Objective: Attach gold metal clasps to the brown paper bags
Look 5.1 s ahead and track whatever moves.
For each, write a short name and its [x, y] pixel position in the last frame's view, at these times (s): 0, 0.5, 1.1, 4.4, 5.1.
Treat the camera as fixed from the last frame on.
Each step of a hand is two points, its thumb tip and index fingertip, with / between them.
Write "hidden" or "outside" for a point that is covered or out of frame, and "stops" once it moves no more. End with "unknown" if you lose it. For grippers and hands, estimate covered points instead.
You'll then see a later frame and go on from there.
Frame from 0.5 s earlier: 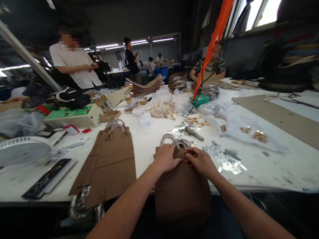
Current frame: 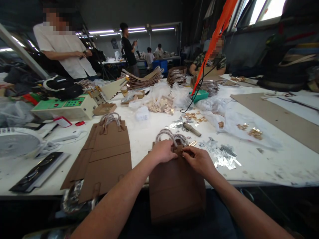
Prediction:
left hand: [177, 156]/[172, 149] [177, 155]/[174, 149] [177, 153]/[176, 149] [153, 158]/[153, 156] [154, 158]/[162, 156]

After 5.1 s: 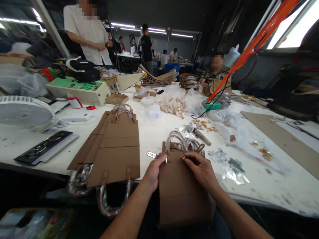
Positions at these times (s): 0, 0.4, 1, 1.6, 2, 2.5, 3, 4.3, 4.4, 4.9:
brown bag with beige lining and wrapped handles: [183, 187] [185, 186] [184, 185] [185, 185] [185, 186] [185, 187] [185, 189] [183, 186] [182, 186] [188, 178]
small gold metal clasp: [183, 157] [184, 157] [181, 156] [179, 156] [178, 157] [177, 158] [177, 159] hidden hidden hidden
left hand: [167, 156]/[172, 156] [170, 154]/[173, 152] [169, 153]/[174, 153] [169, 154]/[173, 154] [168, 154]/[172, 154] [168, 154]/[173, 155] [167, 154]/[171, 153] [163, 153]/[169, 156] [163, 153]/[168, 155] [180, 150]/[176, 146]
right hand: [187, 159]/[185, 155] [187, 160]/[183, 156] [184, 157]/[182, 155] [183, 159]/[179, 157] [182, 160]/[178, 160] [179, 160]/[178, 160] [179, 160]/[178, 160] [177, 161]/[178, 164] [177, 161]/[177, 165] [179, 205]/[190, 163]

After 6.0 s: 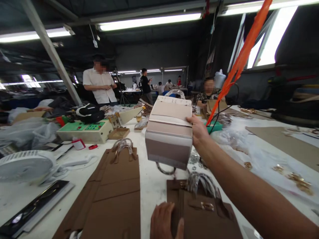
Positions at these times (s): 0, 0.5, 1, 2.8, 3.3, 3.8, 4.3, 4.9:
brown bag with beige lining and wrapped handles: [170, 131] [156, 139] stops
brown bag with wrapped handles: [209, 222] [209, 222] [209, 222] [209, 222] [209, 222] [209, 222] [209, 222] outside
small gold metal clasp: hidden hidden hidden hidden hidden [215, 156] [220, 189] [206, 214]
right hand: [186, 119]/[185, 111] [179, 137]/[180, 135] [222, 159]/[220, 155] [205, 149]/[207, 146] [205, 148]/[204, 145] [214, 157]/[213, 156] [221, 185]/[219, 183] [209, 220]/[205, 214]

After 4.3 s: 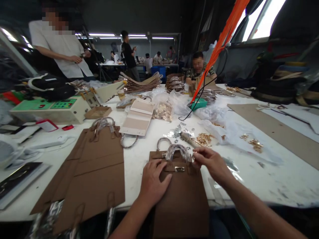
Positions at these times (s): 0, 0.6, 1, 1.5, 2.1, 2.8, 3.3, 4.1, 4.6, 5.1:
brown bag with wrapped handles: [181, 201] [182, 210] [182, 211] [179, 214] [177, 214] [175, 214] [177, 215] [173, 214] [177, 211] [178, 203]
small gold metal clasp: [193, 156] [179, 176] [172, 176] [169, 179] [165, 179] [163, 177] [164, 178] [162, 177] [160, 174] [155, 173]
left hand: [168, 175]/[167, 164] [165, 172]/[163, 171] [163, 176]/[164, 173] [158, 177]/[160, 171] [159, 178]/[161, 171] [158, 178]/[161, 171] [157, 177]/[159, 171] [157, 177]/[159, 171] [153, 174]/[155, 169] [151, 169]/[141, 158]
right hand: [194, 153]/[193, 151] [180, 179]/[179, 176] [174, 178]/[174, 177] [168, 183]/[171, 181] [164, 183]/[168, 183] [162, 181]/[163, 178] [163, 181]/[163, 177] [163, 180]/[162, 177] [166, 170]/[167, 172] [200, 144]/[201, 145]

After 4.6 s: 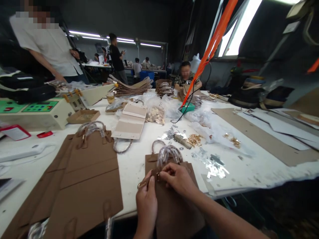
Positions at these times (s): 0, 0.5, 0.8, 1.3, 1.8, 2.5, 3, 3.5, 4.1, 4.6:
brown bag with wrapped handles: [179, 206] [180, 198] [180, 198] [181, 210] [181, 207] [179, 205] stops
small gold metal clasp: hidden hidden [196, 144] [189, 154] [180, 168] [182, 167] stops
left hand: [152, 176]/[152, 171] [150, 171]/[138, 161] [170, 168]/[172, 157] [178, 166]/[177, 166] [183, 155]/[182, 159] [177, 168]/[171, 160] [177, 169]/[175, 163] [175, 166]/[174, 163] [178, 167]/[176, 164] [179, 166]/[176, 164]
right hand: [164, 170]/[165, 173] [192, 144]/[192, 145] [194, 147]/[195, 148] [177, 180]/[174, 179] [179, 172]/[176, 168] [183, 166]/[182, 170] [183, 168]/[181, 169] stops

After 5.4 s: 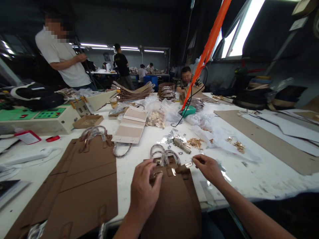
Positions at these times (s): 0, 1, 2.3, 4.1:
brown bag with wrapped handles: [173, 206] [171, 208] [177, 206] [177, 213]
left hand: [157, 174]/[155, 165] [150, 189]/[140, 177] [163, 186]/[156, 172] [154, 185]/[159, 180]
right hand: [193, 159]/[193, 160] [191, 147]/[189, 145] [170, 183]/[171, 177] [161, 190]/[162, 184]

